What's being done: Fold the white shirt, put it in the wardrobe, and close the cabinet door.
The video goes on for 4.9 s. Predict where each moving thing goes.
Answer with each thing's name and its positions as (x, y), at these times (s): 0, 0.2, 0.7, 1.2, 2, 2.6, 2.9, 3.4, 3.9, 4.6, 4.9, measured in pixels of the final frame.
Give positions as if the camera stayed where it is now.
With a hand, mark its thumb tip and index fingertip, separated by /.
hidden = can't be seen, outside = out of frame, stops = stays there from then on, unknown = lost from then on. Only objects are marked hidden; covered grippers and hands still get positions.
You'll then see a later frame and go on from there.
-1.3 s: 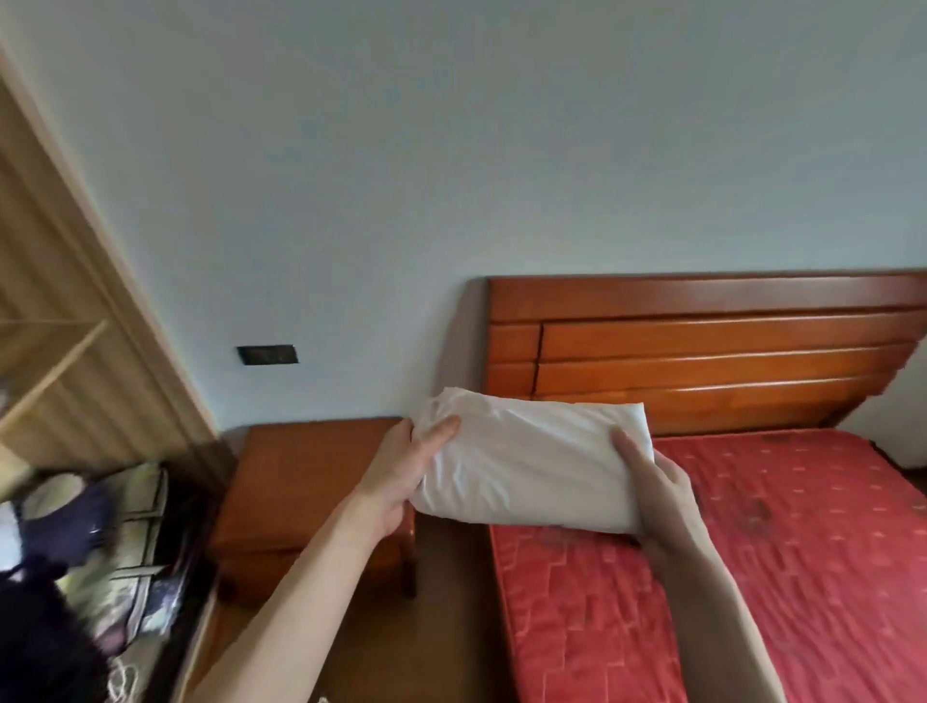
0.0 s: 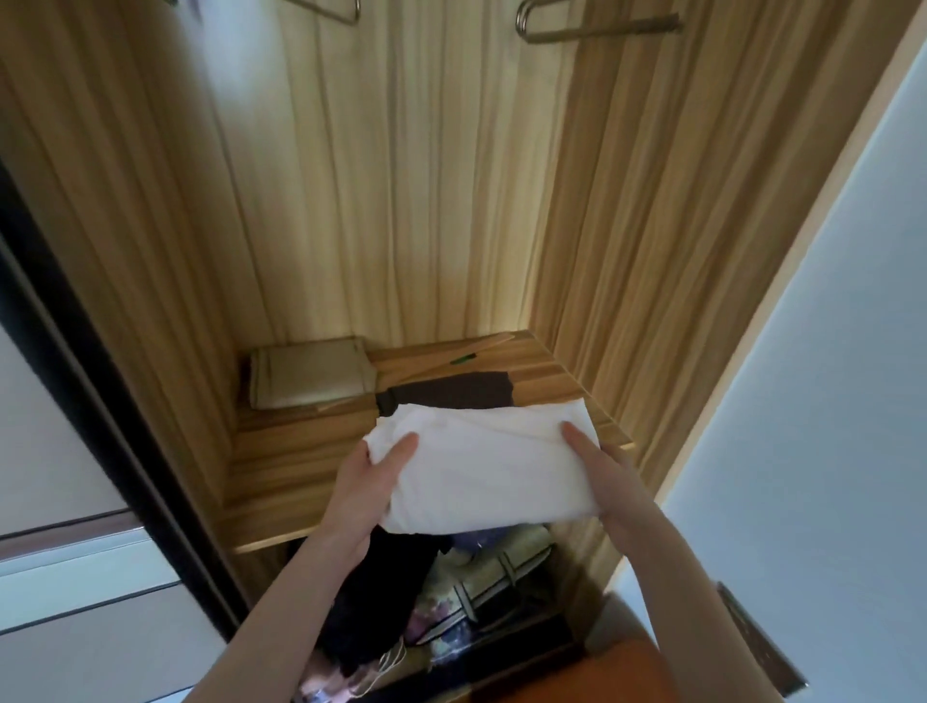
folded white shirt: (487, 467) (456, 420) (443, 395) (445, 401) (440, 415) stops
left hand: (416, 435)/(409, 433) (395, 394)/(385, 397) (396, 383)/(383, 387) (426, 391)/(416, 376) (417, 394)/(398, 377) (293, 472)/(271, 434) (12, 636)/outside outside outside outside outside
right hand: (563, 424)/(562, 436) (520, 379)/(526, 393) (496, 363)/(499, 380) (477, 380)/(480, 361) (465, 375)/(473, 344) (384, 439)/(407, 411) (196, 531)/(251, 461) outside outside (60, 415)/(111, 327) outside

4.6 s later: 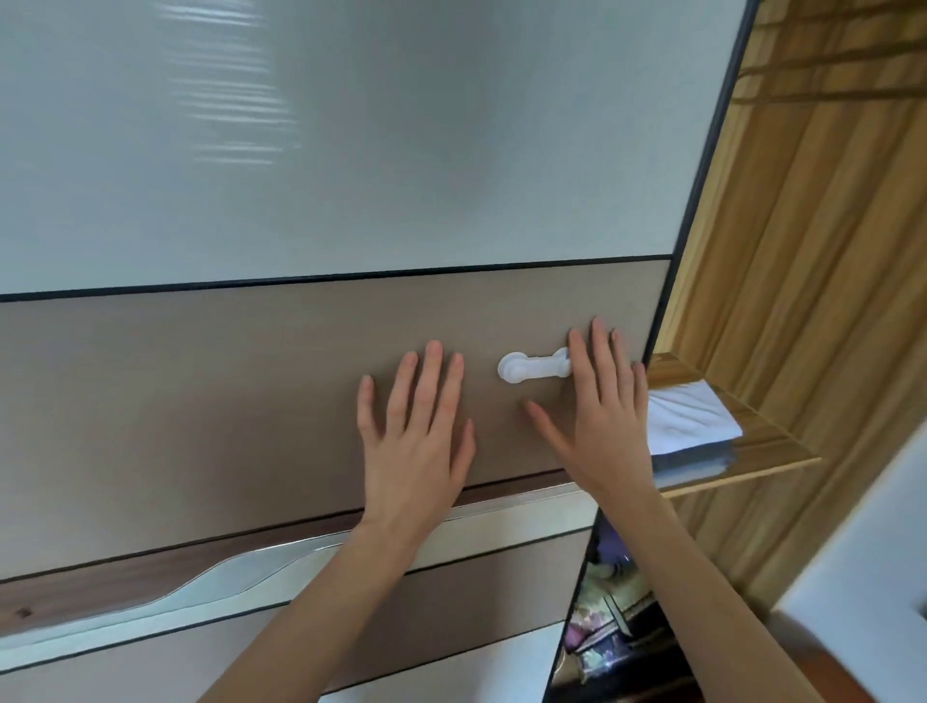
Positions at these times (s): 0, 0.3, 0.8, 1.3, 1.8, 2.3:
white and beige sliding wardrobe door: (311, 384) (311, 384) (311, 384) (311, 384) (311, 384) (738, 338)
left hand: (457, 415)/(444, 357) (456, 407)/(439, 345) (559, 395)/(558, 336) (657, 382)/(663, 326) (665, 384)/(668, 329) (678, 392)/(689, 342)
right hand: (537, 397)/(586, 335) (489, 392)/(517, 328) (592, 379)/(622, 322) (699, 365)/(730, 311) (750, 366)/(782, 321) (806, 356)/(845, 314)

